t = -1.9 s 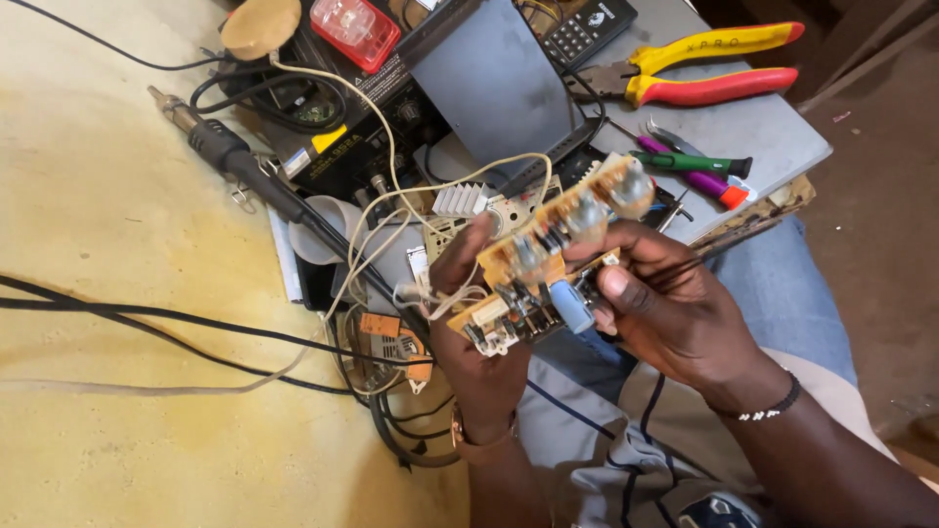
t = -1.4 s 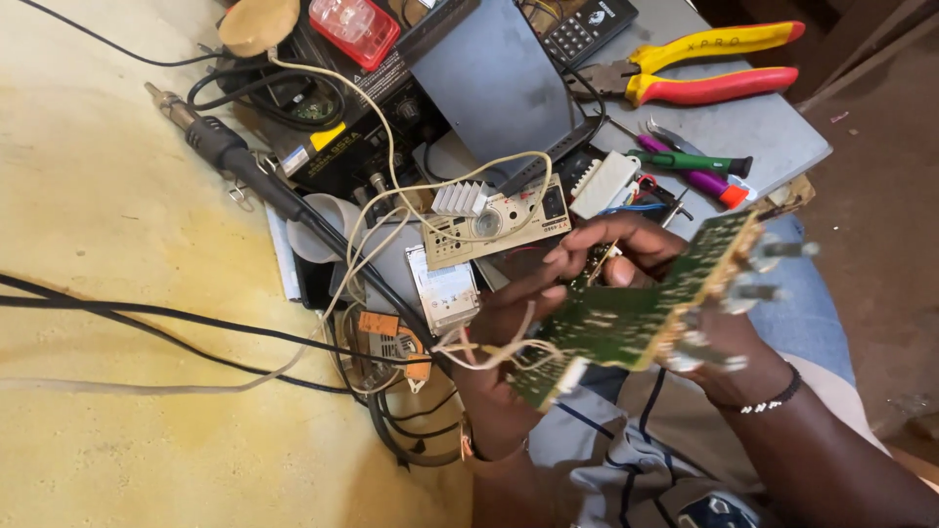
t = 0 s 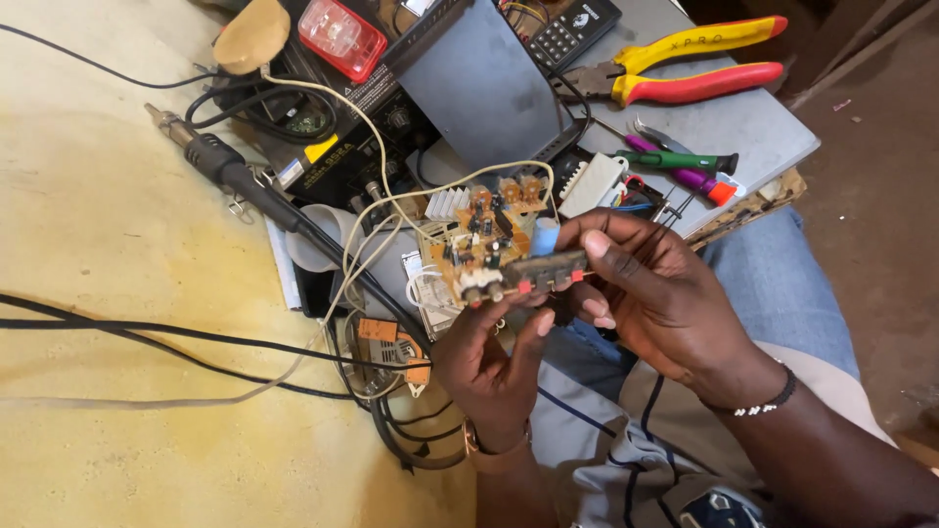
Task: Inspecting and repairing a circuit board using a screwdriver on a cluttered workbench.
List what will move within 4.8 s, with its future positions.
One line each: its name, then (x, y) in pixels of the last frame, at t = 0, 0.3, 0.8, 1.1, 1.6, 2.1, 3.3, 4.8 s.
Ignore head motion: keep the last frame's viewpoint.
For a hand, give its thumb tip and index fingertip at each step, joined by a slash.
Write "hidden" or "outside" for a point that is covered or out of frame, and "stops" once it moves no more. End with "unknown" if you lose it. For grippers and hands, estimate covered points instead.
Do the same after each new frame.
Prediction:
amplifier circuit board with three knobs: (506, 249) (501, 247) (502, 251) (506, 251) (507, 249) (501, 242) (565, 282) (542, 232)
black tweezers: (672, 223) (672, 223) (671, 222) (672, 219) (671, 220) (674, 238) (672, 258) (646, 356)
left hand: (540, 314)/(506, 302) (549, 316)/(520, 300) (545, 298)/(433, 249) (549, 295)/(458, 250) (538, 293)/(464, 257) (523, 312)/(467, 273) (498, 392)/(519, 314) (514, 291)/(497, 242)
right hand: (590, 241)/(560, 251) (588, 242)/(556, 251) (588, 236)/(551, 251) (589, 239)/(550, 251) (590, 235)/(547, 250) (582, 260)/(547, 261) (571, 264)/(538, 259) (586, 353)/(607, 324)

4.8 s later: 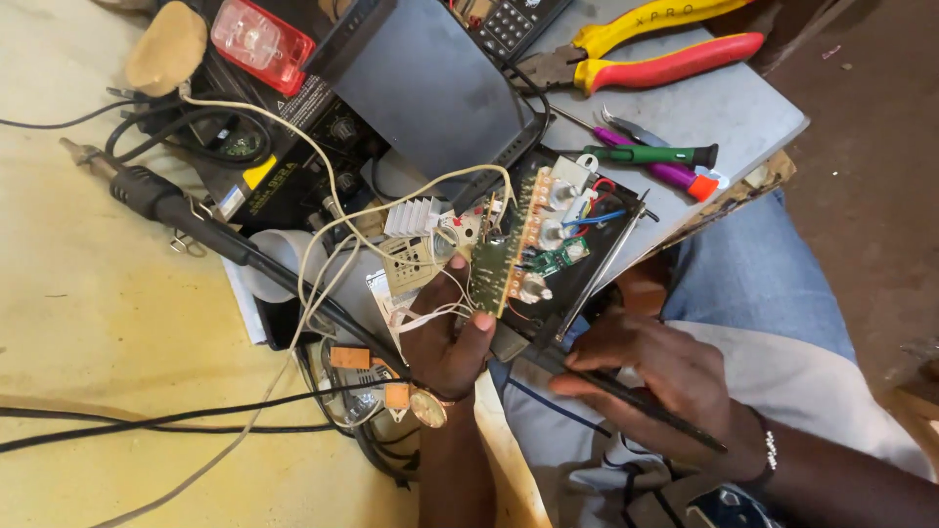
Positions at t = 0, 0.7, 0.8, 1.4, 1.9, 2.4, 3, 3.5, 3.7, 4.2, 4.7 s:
amplifier circuit board with three knobs: (508, 246) (507, 239) (507, 237) (498, 235) (520, 235) (492, 233) (464, 225) (483, 220) (481, 217) (469, 219) (480, 216)
black tweezers: (624, 393) (570, 369) (564, 362) (555, 362) (539, 373) (582, 354) (581, 334) (555, 336) (543, 335) (535, 357) (518, 357)
left hand: (481, 315)/(460, 260) (478, 306)/(456, 260) (480, 304)/(456, 261) (476, 301)/(463, 274) (489, 302)/(472, 273) (474, 293)/(466, 304) (465, 288)/(456, 299) (469, 285)/(459, 295) (469, 282)/(457, 292) (470, 286)/(451, 285) (470, 289)/(459, 290)
right hand: (559, 392)/(578, 359) (533, 354)/(532, 339) (530, 347)/(535, 338) (511, 339)/(513, 331) (504, 333)/(503, 333) (524, 336)/(525, 320) (534, 319)/(531, 302) (522, 329)/(527, 308) (507, 324)/(513, 309) (489, 328)/(490, 316) (472, 327)/(472, 315)

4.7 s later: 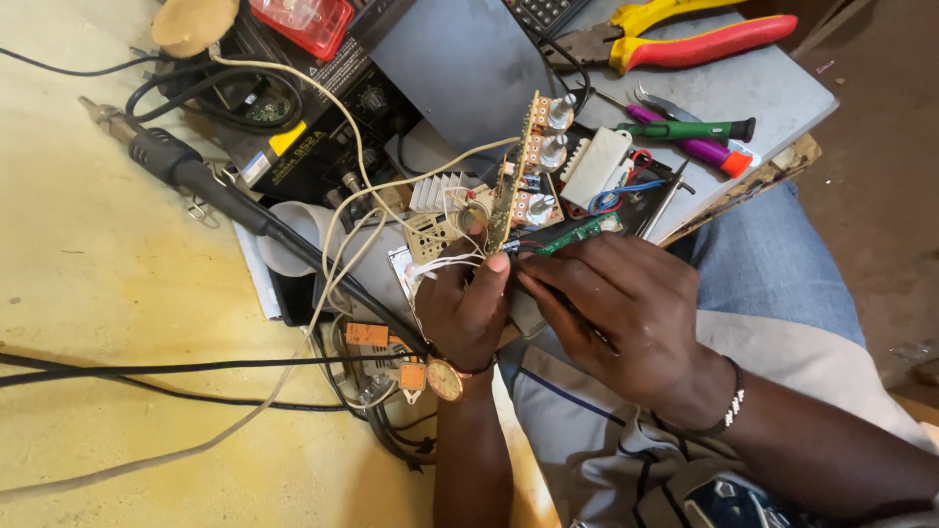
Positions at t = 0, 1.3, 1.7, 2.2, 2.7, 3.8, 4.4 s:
amplifier circuit board with three knobs: (518, 183) (516, 189) (529, 198) (541, 200) (554, 204) (413, 210) (402, 228)
black tweezers: (572, 309) hidden (612, 305) (617, 270) (615, 284) hidden (705, 130)
left hand: (501, 260)/(497, 255) (489, 263)/(482, 264) (489, 255)/(484, 261) (503, 265)/(503, 261) (507, 266)/(507, 261) (485, 256)/(395, 222) (435, 251)/(365, 235)
right hand: (524, 280)/(525, 268) (555, 326)/(550, 309) (580, 292)/(561, 280) (560, 259)/(567, 265) (550, 274)/(553, 263) (402, 216)/(452, 217) (622, 130)/(620, 120)

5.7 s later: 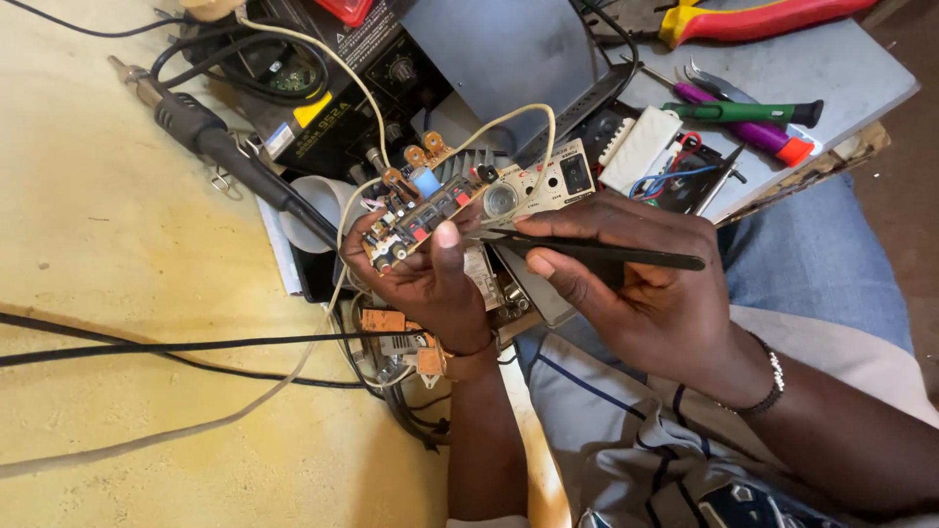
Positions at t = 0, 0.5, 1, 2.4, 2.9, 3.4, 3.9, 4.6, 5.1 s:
amplifier circuit board with three knobs: (418, 213) (443, 228) (489, 207) (535, 213) (540, 218) (538, 232) (559, 239) stops
black tweezers: (594, 248) (541, 173) (624, 184) (823, 293) (832, 326) (798, 363) (774, 345) (805, 325) (732, 278)
left hand: (438, 227)/(383, 220) (438, 283)/(400, 222) (533, 253)/(444, 205) (568, 227)/(477, 229) (583, 239)/(481, 242) (568, 248)/(487, 245) (610, 282)/(500, 263) (586, 278)/(509, 264) (622, 280)/(504, 276)
right hand: (532, 259)/(523, 221) (485, 248)/(483, 193) (560, 242)/(570, 224) (731, 287)/(736, 231) (726, 290)/(701, 257) (688, 321)/(670, 279) (698, 335)/(699, 309) (720, 324)/(715, 310) (694, 302)/(704, 282)

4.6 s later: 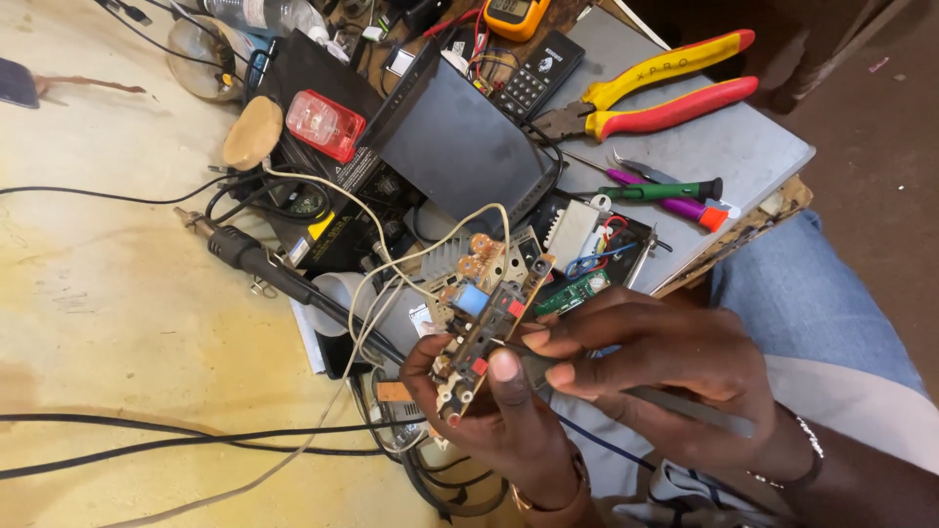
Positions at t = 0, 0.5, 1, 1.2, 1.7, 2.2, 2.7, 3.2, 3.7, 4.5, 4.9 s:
amplifier circuit board with three knobs: (480, 323) (473, 331) (459, 321) (480, 320) (488, 322) (489, 331) (496, 340) (486, 329) (520, 265) (478, 320) (465, 326)
black tweezers: (631, 389) (617, 344) (626, 363) (626, 383) (644, 396) (647, 428) (627, 473) (659, 375) (683, 301) (626, 335) (621, 330)
left hand: (494, 356)/(449, 344) (512, 358)/(441, 356) (487, 351)/(431, 344) (486, 348)/(449, 334) (507, 349)/(459, 338) (520, 370)/(455, 346) (513, 377)/(475, 366) (498, 388)/(447, 339) (453, 329)/(345, 326) (476, 363)/(451, 290) (468, 368)/(446, 306)
right hand: (576, 390)/(560, 382) (592, 366)/(593, 350) (587, 377)/(577, 349) (564, 385)/(558, 346) (575, 376)/(574, 376) (577, 404)/(575, 395) (583, 465)/(571, 436) (612, 312)/(564, 281) (580, 296)/(588, 267) (559, 355)/(536, 327) (542, 335)/(526, 318)

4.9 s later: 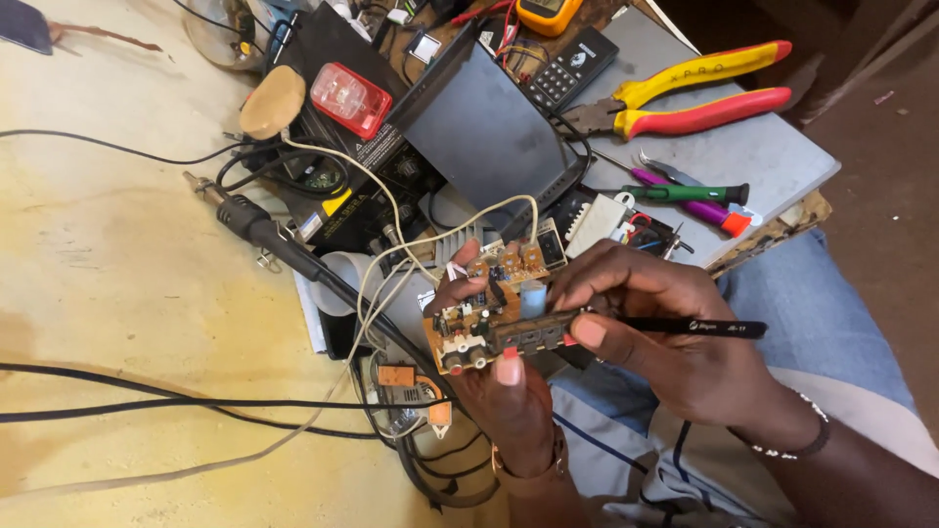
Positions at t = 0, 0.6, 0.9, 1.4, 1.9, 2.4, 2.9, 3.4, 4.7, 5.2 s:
amplifier circuit board with three knobs: (502, 311) (502, 316) (500, 314) (510, 302) (522, 290) (516, 300) (506, 292) (503, 295) (521, 305) (528, 306)
black tweezers: (660, 326) (651, 321) (658, 323) (667, 315) (710, 280) (714, 286) (672, 330) (672, 338) (682, 399) (670, 393)
left hand: (511, 351)/(481, 290) (517, 358)/(482, 294) (516, 357)/(483, 294) (511, 336)/(492, 289) (525, 319)/(481, 317) (525, 330)/(470, 331) (527, 330)/(481, 247) (529, 337)/(482, 259) (531, 346)/(488, 274) (540, 344)/(489, 276)
right hand: (579, 325)/(561, 308) (576, 320)/(564, 315) (578, 321)/(564, 311) (582, 301)/(568, 283) (607, 268)/(577, 243) (610, 277)/(575, 253) (573, 321)/(558, 286) (571, 330)/(557, 296) (611, 387)/(618, 354) (598, 372)/(593, 354)

